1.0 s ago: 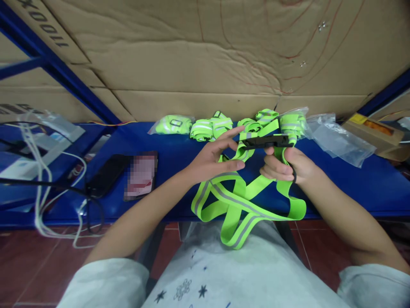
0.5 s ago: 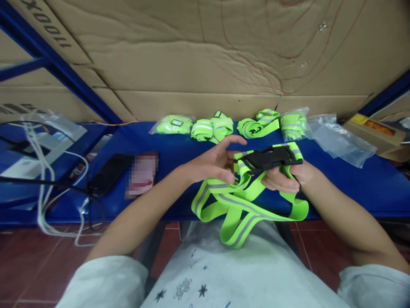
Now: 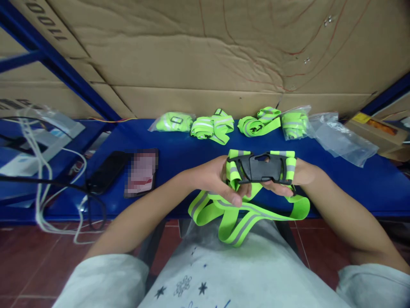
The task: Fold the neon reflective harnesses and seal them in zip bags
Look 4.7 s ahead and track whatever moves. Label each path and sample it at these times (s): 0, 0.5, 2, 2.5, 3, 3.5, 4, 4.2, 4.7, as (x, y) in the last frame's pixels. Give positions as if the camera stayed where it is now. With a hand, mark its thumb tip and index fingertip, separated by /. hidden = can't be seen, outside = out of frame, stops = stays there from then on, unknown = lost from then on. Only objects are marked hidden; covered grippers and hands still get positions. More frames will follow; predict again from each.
neon green reflective harness with black buckle: (253, 184) (246, 178) (242, 178) (241, 180) (243, 175) (239, 101) (243, 102) (239, 103) (226, 80)
left hand: (246, 213)/(246, 198) (233, 162)/(235, 168) (258, 173)/(255, 150) (254, 172)/(249, 156) (254, 169)/(261, 149) (258, 93)/(271, 98) (253, 81)/(258, 72) (240, 39)/(259, 62) (217, 22)/(233, 38)
right hand: (279, 185)/(268, 185) (257, 155)/(254, 149) (250, 156)/(237, 144) (251, 183)/(248, 131) (257, 155)/(261, 139) (283, 43)/(252, 17) (257, 65)/(236, 58) (251, 80)/(229, 67) (250, 78)/(243, 88)

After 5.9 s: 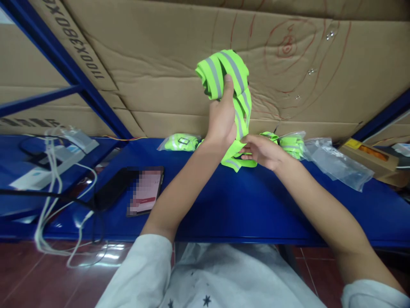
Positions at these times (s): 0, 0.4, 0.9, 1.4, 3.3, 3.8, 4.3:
neon green reflective harness with black buckle: (232, 92) (211, 86) (198, 87) (191, 89) (200, 99) (196, 106) (203, 96)
left hand: (228, 73)/(240, 79) (199, 62)/(215, 55) (175, 59)/(191, 46) unknown
right hand: (239, 144)/(243, 143) (235, 149)/(235, 143) (243, 146)/(238, 141) (257, 121)/(258, 122) (231, 155)/(233, 152) (251, 155)/(251, 161) (250, 159)/(247, 151)

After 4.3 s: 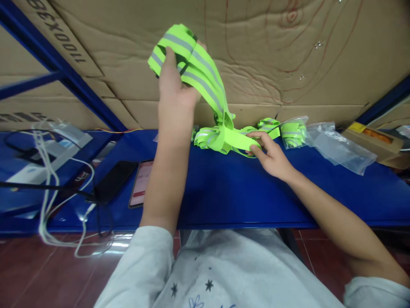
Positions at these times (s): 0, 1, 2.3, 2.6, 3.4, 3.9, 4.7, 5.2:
neon green reflective harness with black buckle: (197, 77) (207, 54) (215, 79) (217, 67) (233, 62) (249, 78) (267, 126) (268, 133)
right hand: (250, 146)/(248, 138) (254, 144)/(259, 140) (284, 132)/(280, 129) (271, 146)/(268, 140) (250, 145)/(255, 134) (266, 133)/(271, 122) (282, 128)/(288, 108) (292, 127)/(286, 111)

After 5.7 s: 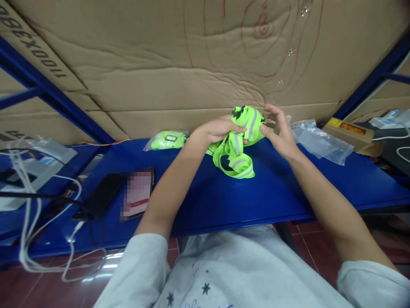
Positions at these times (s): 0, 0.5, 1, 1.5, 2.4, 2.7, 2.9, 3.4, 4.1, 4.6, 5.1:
neon green reflective harness with black buckle: (242, 135) (255, 132) (257, 132) (263, 136) (256, 127) (257, 127) (260, 126) (260, 121) (255, 123) (263, 126) (277, 120)
left hand: (251, 132)/(255, 123) (267, 132)/(270, 124) (265, 136)/(264, 130) (267, 105)/(273, 119) (257, 137)/(260, 99) (258, 140)/(258, 103) (260, 137)/(258, 107) (251, 114)/(258, 106) (253, 136)/(260, 96) (260, 143)/(276, 113) (230, 141)/(229, 126)
right hand: (258, 132)/(261, 108) (265, 123)/(266, 112) (263, 126)/(271, 116) (273, 126)/(271, 116) (260, 134)/(261, 113) (260, 135)/(268, 115) (260, 131)/(272, 114) (265, 129)/(269, 118) (263, 125)/(264, 106) (262, 124)/(260, 116) (276, 115)/(279, 110)

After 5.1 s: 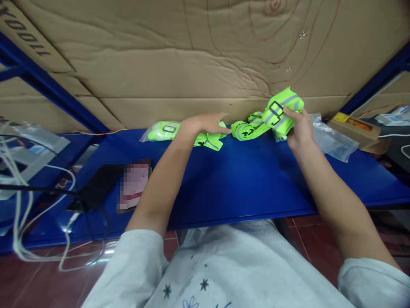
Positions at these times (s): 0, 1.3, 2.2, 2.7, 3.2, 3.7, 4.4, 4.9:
neon green reflective harness with black buckle: (283, 112) (237, 105) (248, 143) (240, 129) (248, 119) (246, 118) (251, 117) (258, 112)
clear plastic zip bag: (332, 141) (318, 129) (268, 119) (271, 119) (284, 108) (266, 102) (273, 102) (272, 94)
left hand: (231, 134)/(230, 118) (233, 116)/(234, 106) (237, 153)/(244, 142) (235, 141)/(242, 132) (242, 129)/(248, 111) (244, 128)/(247, 110) (255, 119)/(254, 104) (261, 112)/(255, 99)
right hand: (282, 107)/(285, 101) (319, 130)/(327, 128) (273, 115)/(261, 131) (259, 128)/(254, 127) (255, 136)/(263, 116) (267, 122)/(269, 118) (267, 125)/(271, 119) (266, 126)/(268, 129)

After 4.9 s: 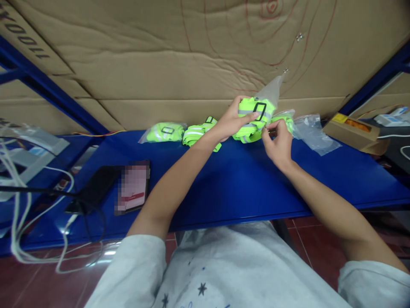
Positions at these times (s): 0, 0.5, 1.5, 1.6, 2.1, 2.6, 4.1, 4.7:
neon green reflective harness with black buckle: (256, 114) (247, 124) (246, 131) (247, 131) (249, 131) (252, 135) (241, 145) (241, 144)
clear plastic zip bag: (270, 96) (260, 113) (264, 113) (266, 112) (259, 105) (273, 118) (240, 123) (249, 115)
left hand: (259, 114)/(253, 100) (251, 114)/(244, 110) (251, 138)/(250, 119) (251, 139)/(251, 121) (250, 137)/(249, 120) (253, 144)/(261, 128) (247, 137)/(237, 133) (244, 157)/(237, 129)
right hand: (265, 128)/(267, 130) (249, 138)/(256, 139) (259, 132)/(260, 134) (260, 132)/(261, 133) (258, 136)/(259, 136) (256, 133)/(256, 133) (250, 139)/(258, 140) (247, 140)/(238, 134)

